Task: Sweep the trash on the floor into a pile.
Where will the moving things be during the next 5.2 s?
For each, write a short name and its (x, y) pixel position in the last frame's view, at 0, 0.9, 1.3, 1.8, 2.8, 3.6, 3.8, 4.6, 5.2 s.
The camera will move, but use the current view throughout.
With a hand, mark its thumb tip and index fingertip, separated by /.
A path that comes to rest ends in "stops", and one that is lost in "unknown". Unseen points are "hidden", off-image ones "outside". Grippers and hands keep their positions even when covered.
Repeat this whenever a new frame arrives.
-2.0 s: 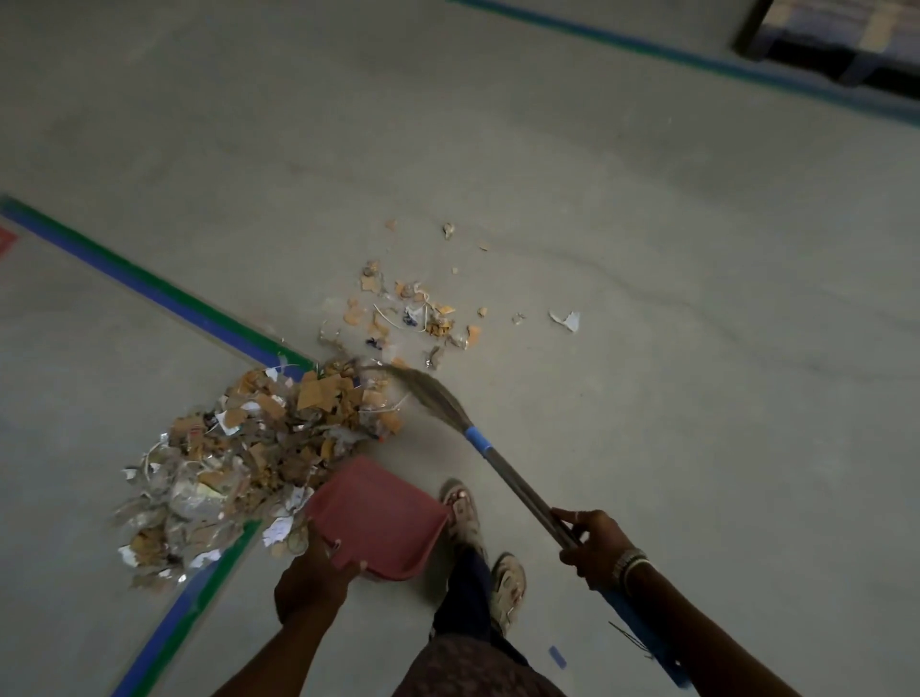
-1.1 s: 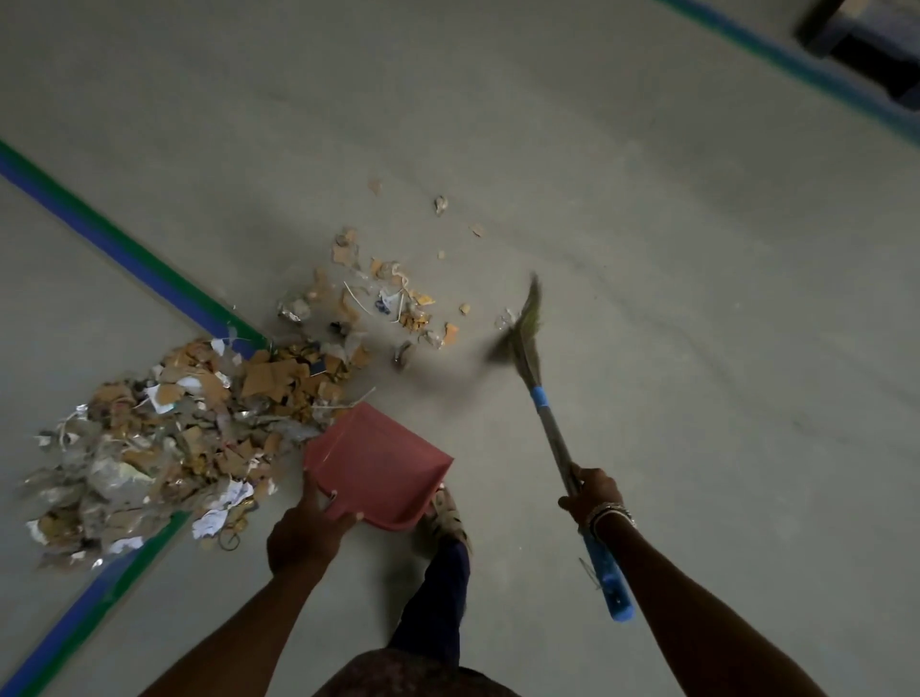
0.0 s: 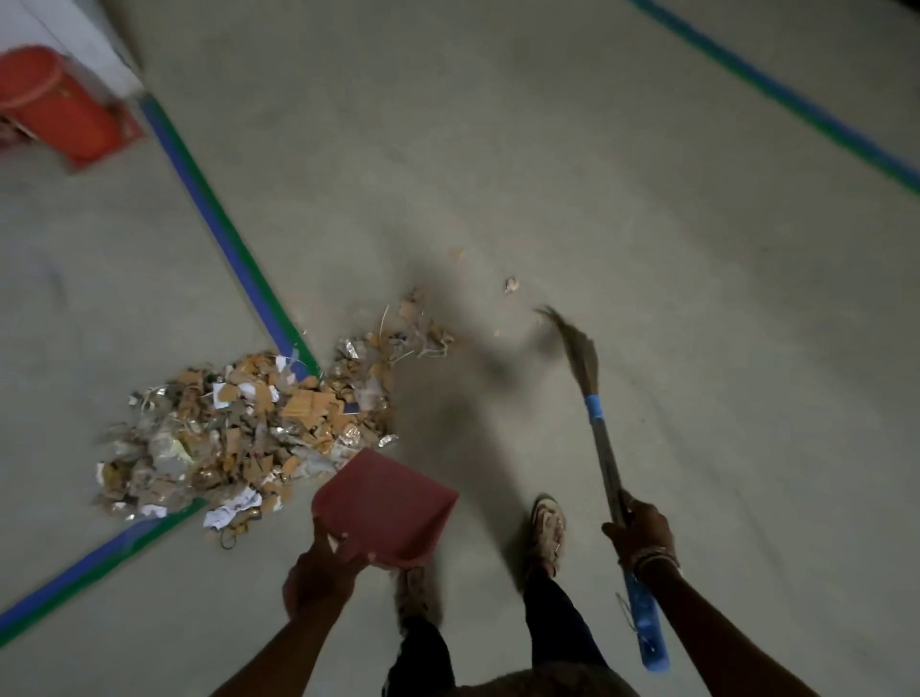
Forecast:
pink plastic dustpan: (384, 509) (407, 471) (418, 434) (403, 400) (404, 363) (412, 385) (407, 404) (365, 520) (358, 546)
grass broom with blue handle: (599, 431) (544, 400) (617, 316) (509, 313) (534, 211) (376, 278) (412, 266) (367, 372) (421, 367)
pile of cardboard, paper and plastic scraps: (237, 435) (272, 415) (260, 388) (258, 335) (264, 305) (253, 320) (243, 329) (211, 417) (197, 436)
left hand: (367, 545)/(314, 512) (402, 504)/(345, 488) (416, 465)/(359, 455) (409, 424)/(358, 432) (415, 379)/(362, 407) (434, 396)/(392, 445) (427, 417)/(382, 466) (387, 549)/(326, 592) (376, 576)/(316, 616)
right hand: (603, 536)/(615, 505) (621, 471)/(604, 440) (644, 392)/(650, 380) (559, 358)/(561, 342) (568, 252)/(573, 242) (450, 277)/(429, 274) (482, 277)/(460, 272) (408, 407)/(409, 395) (474, 409)/(474, 394)

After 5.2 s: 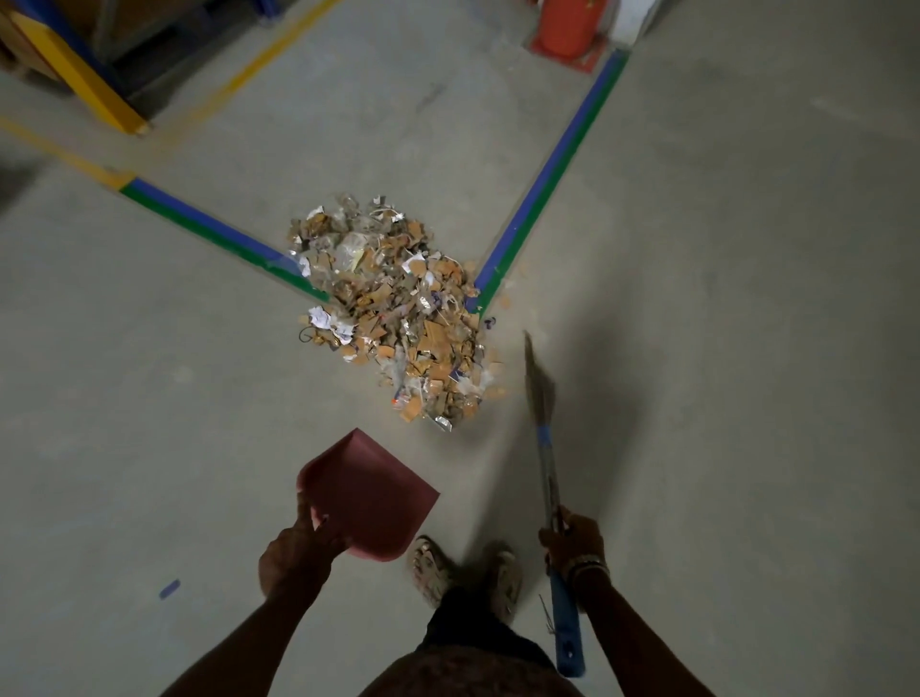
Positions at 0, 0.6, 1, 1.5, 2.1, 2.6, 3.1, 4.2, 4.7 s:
pink plastic dustpan: (367, 494) (337, 501) (337, 484) (307, 488) (232, 463) (193, 383) (163, 370) (28, 289) (11, 211)
grass broom with blue handle: (548, 460) (451, 389) (479, 397) (477, 533) (365, 434) (316, 382) (275, 438) (168, 426) (119, 235)
pile of cardboard, paper and plastic scraps: (395, 306) (382, 300) (374, 302) (364, 320) (308, 285) (252, 241) (250, 232) (142, 222) (93, 125)
left hand: (350, 529)/(297, 490) (321, 541)/(262, 501) (319, 515)/(267, 478) (281, 521)/(238, 466) (195, 488)/(171, 420) (157, 392)/(156, 341) (126, 376)/(126, 337) outside outside
right hand: (538, 540)/(551, 527) (449, 454)/(455, 443) (498, 491)/(507, 463) (450, 609)/(466, 598) (333, 504)/(356, 488) (262, 475)/(302, 456) (211, 484)/(253, 491) (103, 467)/(131, 475) (59, 276)/(96, 281)

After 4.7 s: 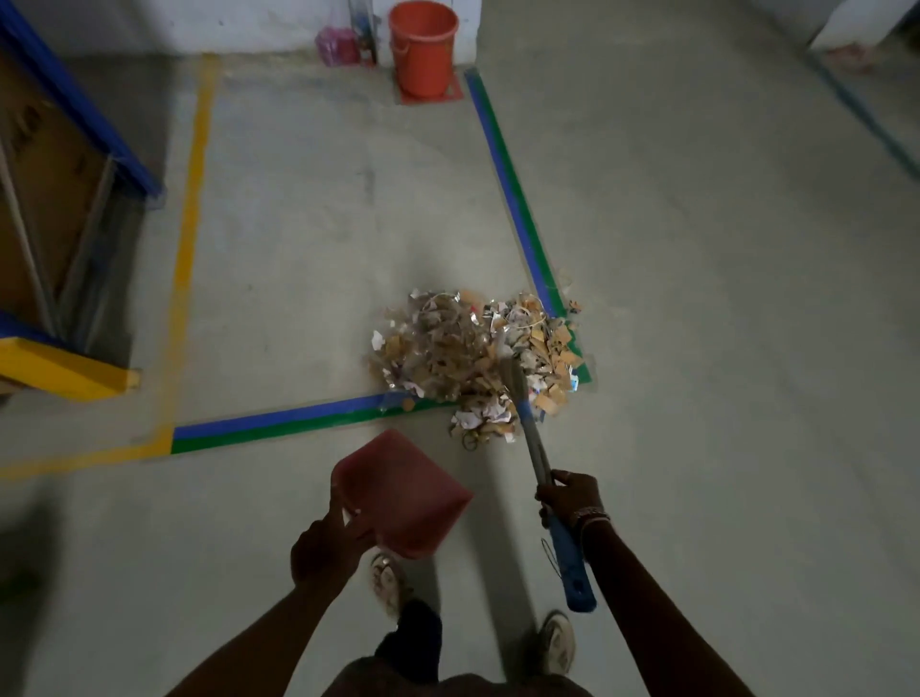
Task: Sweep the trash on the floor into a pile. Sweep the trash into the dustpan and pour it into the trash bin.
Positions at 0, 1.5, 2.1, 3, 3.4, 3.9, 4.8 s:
pink plastic dustpan: (400, 493) (350, 213) (362, 151) (372, 208) (396, 265) (399, 277) (397, 280)
grass broom with blue handle: (532, 434) (427, 267) (338, 233) (282, 277) (311, 332) (307, 290) (318, 302)
pile of cardboard, paper and plastic scraps: (477, 356) (419, 176) (474, 348) (474, 348) (474, 348) (479, 331) (483, 340)
clump of crumpled plastic and brown paper: hidden hidden hidden (392, 305) (392, 305) (390, 270) (391, 278)
left hand: (382, 523)/(333, 481) (324, 208)/(330, 185) (337, 135)/(369, 128) (365, 193)/(395, 191) (387, 249)/(414, 245) (392, 264)/(420, 262) (390, 266)/(419, 263)
right hand: (541, 500)/(546, 484) (410, 282)/(409, 295) (301, 235)/(294, 241) (270, 262)/(267, 269) (292, 313)/(299, 324) (273, 270)/(287, 283) (281, 285)/(296, 299)

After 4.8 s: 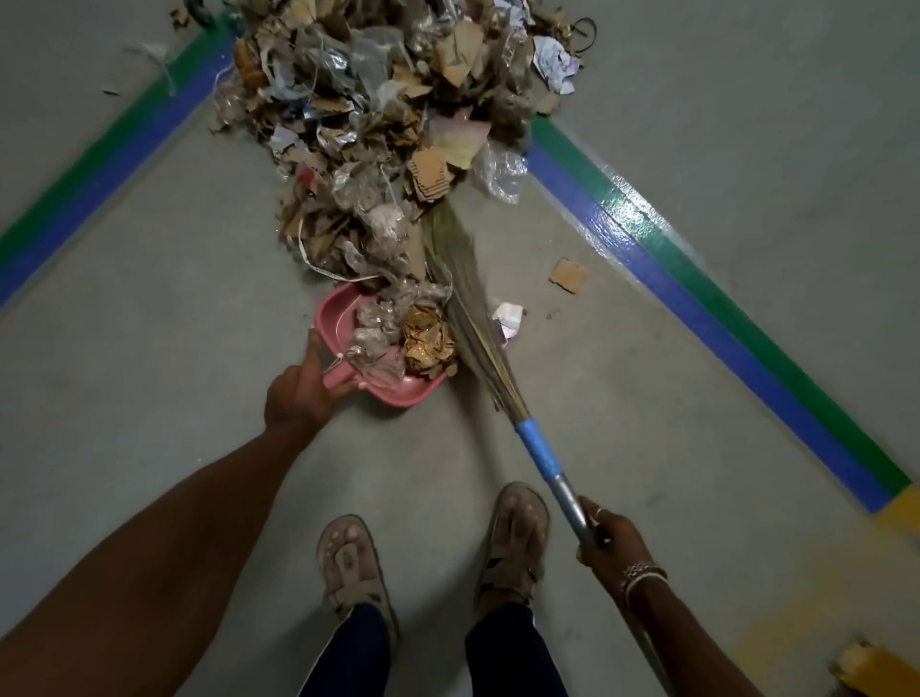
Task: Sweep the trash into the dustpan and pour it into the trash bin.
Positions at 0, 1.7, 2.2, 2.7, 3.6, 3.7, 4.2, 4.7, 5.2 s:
pink plastic dustpan: (385, 345) hidden hidden hidden hidden hidden hidden hidden outside
grass broom with blue handle: (546, 463) hidden hidden hidden hidden hidden hidden hidden outside

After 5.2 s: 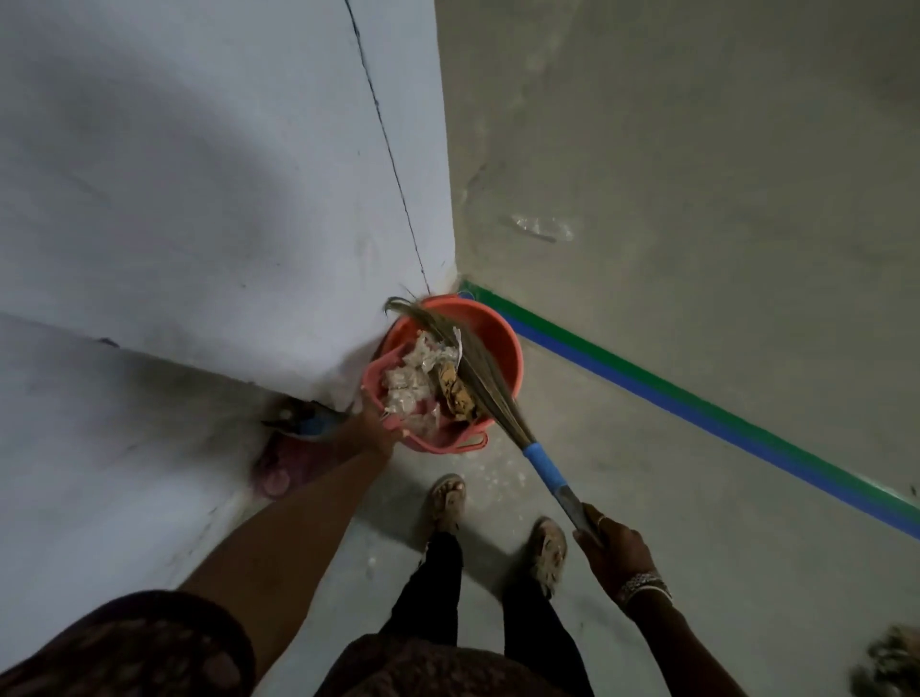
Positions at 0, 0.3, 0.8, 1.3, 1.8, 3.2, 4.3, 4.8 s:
pink plastic dustpan: (418, 391) (418, 387) (417, 378) (421, 376) (447, 362) (601, 266) (761, 449) (844, 555)
grass broom with blue handle: (553, 481) (543, 472) (541, 494) (579, 521) (594, 505) (668, 338) outside outside
clump of crumpled plastic and brown paper: (430, 381) (433, 363) (454, 346) (454, 346) hidden hidden hidden hidden
clear plastic wrapper strip: (542, 227) (542, 227) (542, 227) (542, 227) (542, 227) (677, 207) outside outside
left hand: (401, 427)/(363, 393) (400, 406)/(365, 373) (398, 381)/(379, 369) (398, 386)/(371, 365) (420, 387)/(390, 328) (582, 277)/(561, 247) (719, 459)/(712, 410) (813, 558)/(801, 486)
right hand: (577, 534)/(580, 505) (558, 523)/(569, 498) (559, 567)/(566, 530) (595, 604)/(609, 562) (619, 637)/(623, 562) (664, 337)/(665, 346) outside outside

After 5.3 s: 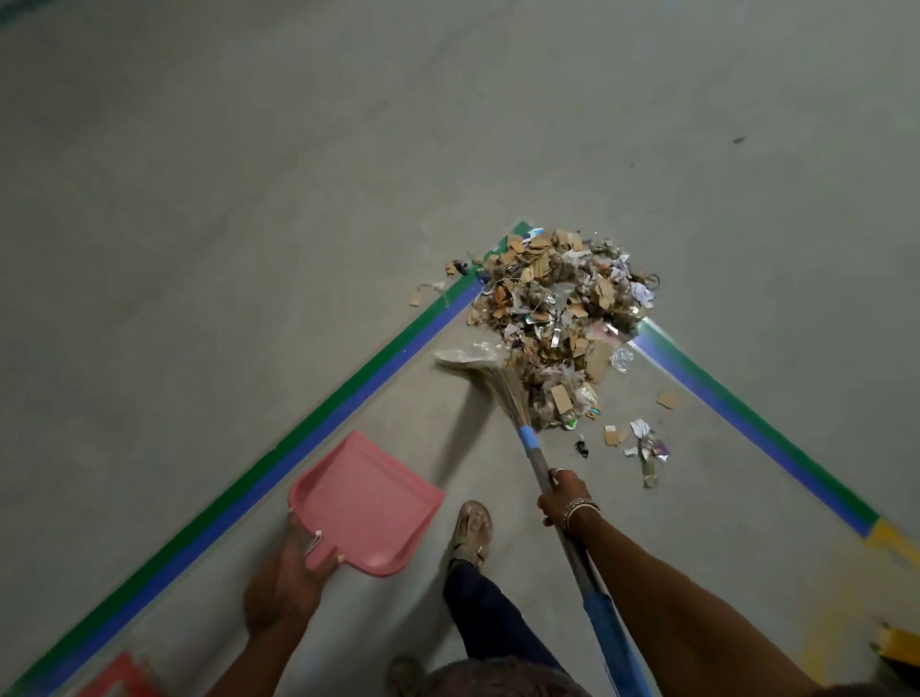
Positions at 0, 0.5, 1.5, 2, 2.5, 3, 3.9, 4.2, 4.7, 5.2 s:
pink plastic dustpan: (365, 504) (462, 505) (651, 575) (683, 529) (632, 530) (583, 490) (541, 431) (555, 416) stops
grass broom with blue handle: (539, 464) (701, 505) (794, 635) (846, 560) (800, 530) (811, 497) (665, 499) (661, 520) (698, 494) (648, 513)
pile of cardboard, paper and plastic scraps: (558, 316) (558, 316) (558, 316) (779, 355) (712, 339) (687, 322) (593, 367) (592, 360) (586, 362) (571, 359)
clear plastic wrapper strip: (471, 355) (467, 329) stops
left hand: (339, 551)/(289, 511) (437, 544)/(382, 493) (644, 626)/(576, 566) (679, 578)/(609, 524) (622, 564)/(554, 505) (566, 513)/(520, 455) (532, 443)/(504, 415) (550, 427)/(526, 397) (545, 428)/(517, 411) (544, 430)/(520, 409)
right hand: (546, 506)/(550, 484) (734, 576)/(731, 573) (799, 655)/(787, 636) (852, 594)/(861, 603) (801, 553)/(806, 555) (820, 532)/(830, 537) (671, 527)/(674, 516) (679, 553)/(678, 534) (706, 525)/(710, 514) (668, 547)/(664, 529)

